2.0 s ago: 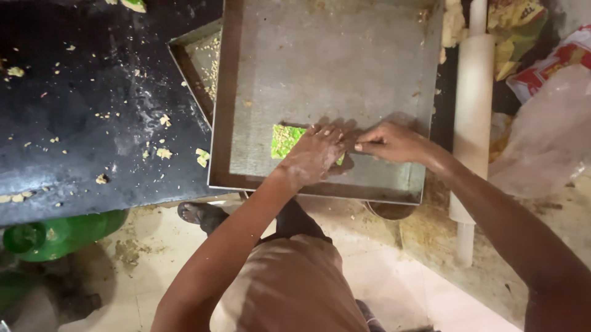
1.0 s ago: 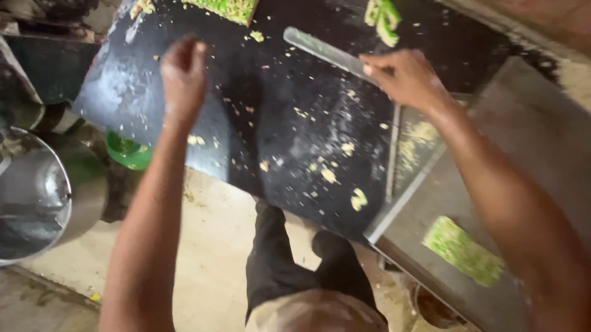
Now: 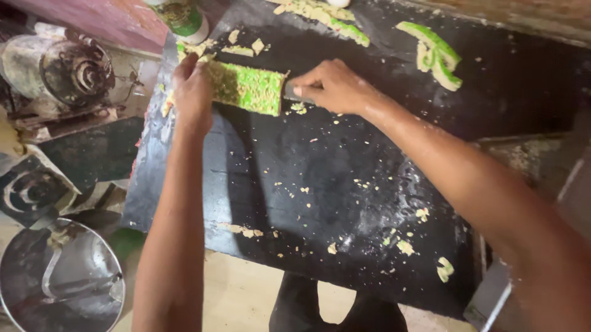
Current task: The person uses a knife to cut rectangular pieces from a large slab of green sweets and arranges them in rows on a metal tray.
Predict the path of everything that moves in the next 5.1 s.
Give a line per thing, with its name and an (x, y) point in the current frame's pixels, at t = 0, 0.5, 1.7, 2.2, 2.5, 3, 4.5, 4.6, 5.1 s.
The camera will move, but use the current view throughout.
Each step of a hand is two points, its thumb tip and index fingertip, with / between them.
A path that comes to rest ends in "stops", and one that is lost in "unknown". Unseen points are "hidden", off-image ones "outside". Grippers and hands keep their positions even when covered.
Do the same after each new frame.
long knife with yellow handle: (292, 90) (555, 219) outside (383, 178) (296, 149) (310, 138) stops
bright green nut-topped sweet slab: (243, 88) (530, 231) outside outside outside outside outside outside outside
small green sweet piece: hidden hidden hidden hidden hidden hidden hidden (555, 198) (534, 182)
left hand: (200, 63)/(193, 53) (444, 185)/(437, 153) outside (371, 205)/(363, 195) (315, 218)/(313, 206) (519, 239)/outside (546, 222)/outside (552, 220)/outside (588, 242)/outside
right hand: (299, 89)/(291, 82) (582, 244)/(560, 220) outside (404, 222)/(409, 186) (326, 209)/(337, 172) (552, 265)/outside (582, 239)/outside outside outside

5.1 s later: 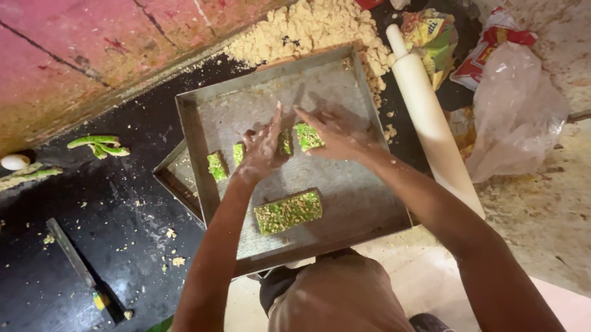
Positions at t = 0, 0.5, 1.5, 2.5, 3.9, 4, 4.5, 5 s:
green nut-topped sweet slab: (288, 212) (288, 212) (288, 212) (285, 213) (290, 219) (290, 219) (278, 207) (279, 210)
bright green nut-topped sweet slab: (309, 136) (323, 135) hidden hidden hidden hidden hidden hidden
small green sweet piece: (285, 143) (263, 152) stops
small green sweet piece: hidden hidden (325, 134) (308, 139) stops
small green sweet piece: hidden hidden hidden (329, 204) (272, 104) stops
left hand: (291, 162)/(279, 105) (311, 156)/(300, 100) (327, 151)/(326, 93) (272, 241)/(259, 196) (276, 146)/(240, 95) (262, 200)/(257, 153) (264, 230)/(246, 184) (263, 238)/(247, 181)
right hand: (309, 155)/(299, 107) (324, 153)/(313, 107) (340, 152)/(337, 101) (319, 225)/(306, 182) (306, 197)/(293, 156) (302, 245)/(282, 198) (288, 221)/(273, 185) (281, 226)/(269, 181)

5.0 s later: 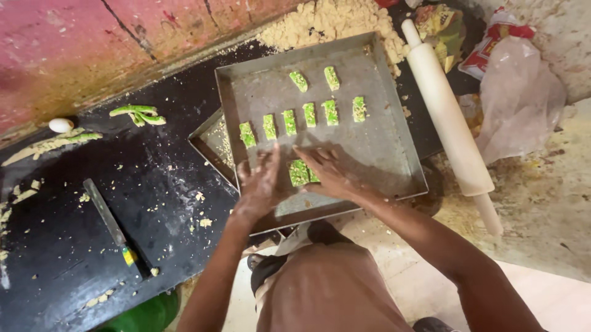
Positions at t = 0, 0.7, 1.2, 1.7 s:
green nut-topped sweet slab: (305, 172) (309, 171) (331, 169) (349, 164)
left hand: (287, 199)/(278, 141) (294, 197)/(281, 144) (320, 189)/(308, 137) (342, 180)/(335, 132)
right hand: (304, 189)/(297, 145) (308, 188)/(297, 146) (329, 184)/(323, 142) (350, 180)/(348, 138)

